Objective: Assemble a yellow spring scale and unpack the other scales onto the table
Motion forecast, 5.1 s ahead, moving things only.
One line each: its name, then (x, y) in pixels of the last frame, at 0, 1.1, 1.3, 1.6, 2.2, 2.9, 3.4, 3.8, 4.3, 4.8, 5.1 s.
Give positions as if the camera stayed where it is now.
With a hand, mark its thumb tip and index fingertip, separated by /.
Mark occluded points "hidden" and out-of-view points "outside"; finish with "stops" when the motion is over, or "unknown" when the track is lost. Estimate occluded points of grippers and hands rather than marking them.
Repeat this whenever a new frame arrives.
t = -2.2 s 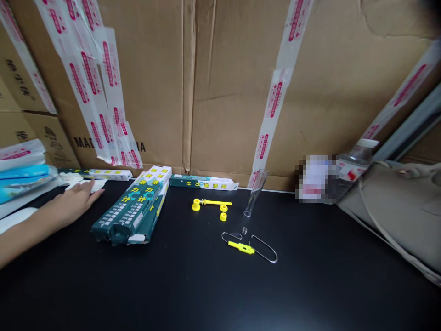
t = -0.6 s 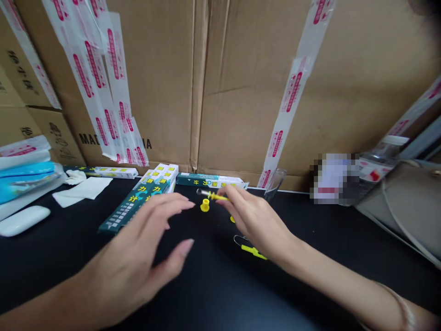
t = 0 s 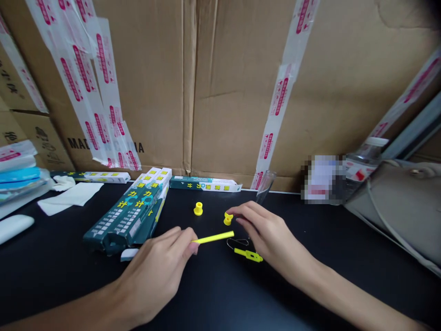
yellow plastic rod: (207, 240) (211, 244) (213, 252) (210, 259) (216, 252) (220, 254) (215, 257) (207, 252) (207, 264) (200, 252) (200, 253)
left hand: (190, 241)/(190, 259) (197, 246)/(207, 250) (204, 254)/(208, 257) (207, 259)/(202, 264) (201, 255)/(208, 250) (195, 253)/(204, 247) (205, 259)/(206, 260) (199, 252)/(209, 254) (208, 265)/(207, 263) (201, 250)/(201, 254) (200, 252)/(200, 256)
right hand: (239, 218)/(226, 217) (235, 256)/(228, 236) (233, 253)/(232, 255) (232, 264)/(232, 264) (248, 250)/(247, 268) (250, 247)/(259, 275) (241, 255)/(238, 255) (236, 255)/(229, 237) (232, 266)/(225, 259) (236, 243)/(229, 220) (231, 251)/(228, 221)

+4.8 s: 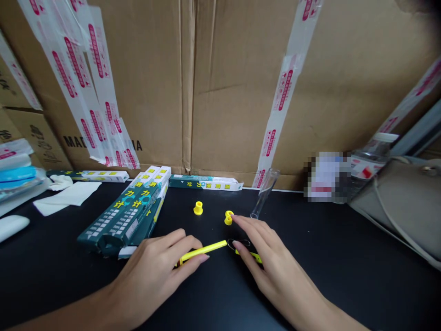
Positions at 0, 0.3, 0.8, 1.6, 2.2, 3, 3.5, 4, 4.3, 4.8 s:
yellow plastic rod: (201, 251) (201, 252) (200, 254) (201, 254) (201, 254) (201, 255) (203, 258) (205, 261) (206, 262) (209, 260)
yellow ring cap: (229, 214) (229, 214) (229, 214) (229, 214) (229, 215) (236, 230) (234, 248) (232, 251) (232, 251) (235, 255)
small yellow knob cap: (228, 222) (228, 222) (228, 222) (222, 227) stops
left hand: (201, 252)/(201, 256) (199, 253)/(199, 257) (199, 256)/(199, 257) (201, 254)/(200, 261) (200, 255)/(201, 260) (199, 256)/(200, 262) (200, 260)/(202, 265) (204, 262)/(205, 266) stops
right hand: (238, 244)/(230, 220) (232, 252)/(229, 221) (251, 239)/(240, 234) (236, 240)/(224, 223) (246, 231)/(229, 217) (239, 233)/(238, 230) (238, 253)/(225, 242) (236, 259)/(226, 243) (235, 260)/(230, 245) (233, 264)/(233, 250)

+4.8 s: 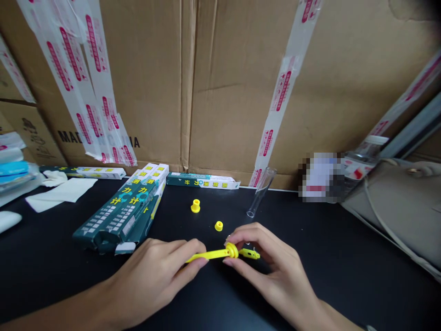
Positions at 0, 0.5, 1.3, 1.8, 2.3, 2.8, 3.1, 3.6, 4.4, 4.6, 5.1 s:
yellow plastic rod: (205, 256) (204, 260) (204, 261) (207, 257) (209, 272) (202, 259) (204, 260) (207, 266) (210, 265) (208, 262) (208, 254)
yellow ring cap: (232, 251) (228, 258) (227, 261) (226, 255) (219, 270) (212, 259) (213, 260) (215, 268) (216, 266) (213, 264) (219, 252)
left hand: (201, 257)/(203, 262) (203, 263)/(205, 266) (204, 266)/(194, 274) (202, 258)/(193, 274) (208, 275)/(193, 285) (205, 264)/(206, 256) (206, 267)/(211, 252) (206, 267)/(204, 272) (203, 266)/(209, 271) (203, 261)/(210, 264) (204, 266)/(210, 256)
right hand: (229, 259)/(229, 246) (221, 265)/(222, 255) (219, 269)/(221, 260) (218, 267)/(219, 251) (219, 274)/(219, 278) (219, 273)/(214, 264) (220, 272)/(214, 256) (215, 281)/(210, 264) (217, 274)/(214, 266) (215, 279)/(210, 259) (222, 260)/(216, 247)

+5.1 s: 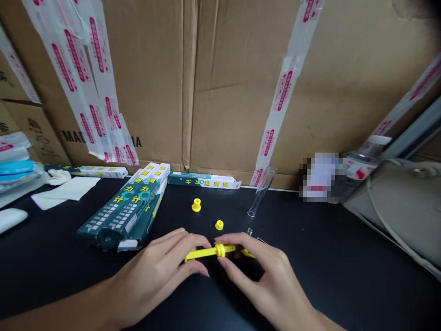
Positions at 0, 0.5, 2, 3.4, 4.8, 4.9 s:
yellow plastic rod: (209, 252) (206, 274) (199, 238) (200, 256) stops
yellow ring cap: (220, 250) (196, 268) hidden hidden hidden hidden
metal wire hook: (236, 237) (236, 237) (238, 244) (222, 242) (213, 258) (212, 258)
left hand: (204, 263)/(210, 254) (216, 288)/(211, 251) (183, 243)/(203, 245) (205, 258)/(206, 265) (207, 259)/(204, 262) (205, 257)/(203, 260)
right hand: (223, 258)/(216, 246) (215, 285)/(199, 268) (243, 239)/(244, 244) (227, 250)/(222, 246) (240, 288)/(217, 266) (234, 280)/(218, 266)

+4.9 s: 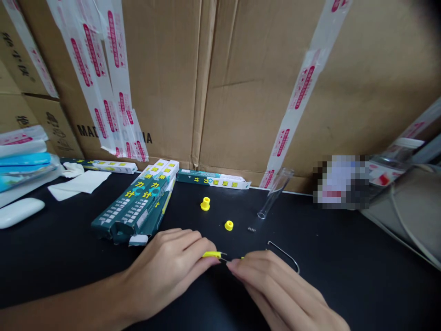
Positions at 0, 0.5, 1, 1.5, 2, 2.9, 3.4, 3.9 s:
yellow plastic rod: (207, 255) (203, 256) (203, 264) (209, 265) (212, 270) (213, 268) (219, 264) (222, 258)
left hand: (217, 256)/(213, 260) (217, 259)/(215, 258) (217, 264)/(230, 253) (215, 266)/(227, 260) (219, 272)/(224, 269) (220, 267)/(226, 267) (221, 264)/(226, 265) (196, 271)/(220, 263)
right hand: (249, 283)/(231, 267) (232, 272)/(234, 262) (240, 268)/(235, 273) (243, 264)/(231, 265) (238, 269)/(239, 291) (240, 272)/(239, 292) (238, 273)/(238, 293) (239, 268)/(237, 291)

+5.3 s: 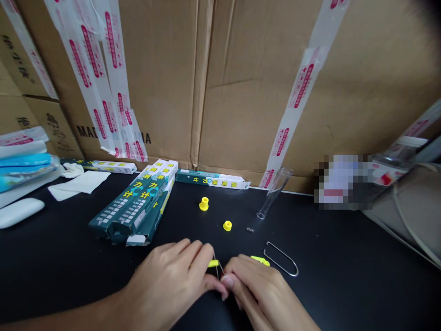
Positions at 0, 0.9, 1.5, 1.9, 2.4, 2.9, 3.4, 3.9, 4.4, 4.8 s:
yellow plastic rod: (212, 264) (215, 276) (213, 257) (219, 262) (224, 271) (223, 269) (221, 271) (209, 253) (215, 260) (204, 254)
metal wire hook: (218, 267) (225, 274) (215, 256) (222, 263) (224, 264) (223, 262) (223, 258) (227, 250) (226, 265) (235, 254)
left hand: (230, 276)/(206, 279) (217, 275)/(212, 290) (193, 261)/(212, 254) (202, 271)/(217, 264) (211, 282)/(221, 274) (210, 277)/(219, 276) (208, 275)/(217, 271) (206, 255)/(211, 252) (208, 255)/(217, 255) (223, 271)/(228, 259)
right hand: (229, 271)/(233, 302) (219, 300)/(219, 253) (225, 269)/(226, 246) (225, 254)/(214, 250) (222, 247)/(220, 265) (228, 254)/(222, 268) (226, 248)/(221, 258) (233, 246)/(230, 251) (222, 270)/(216, 262) (226, 254)/(231, 283)

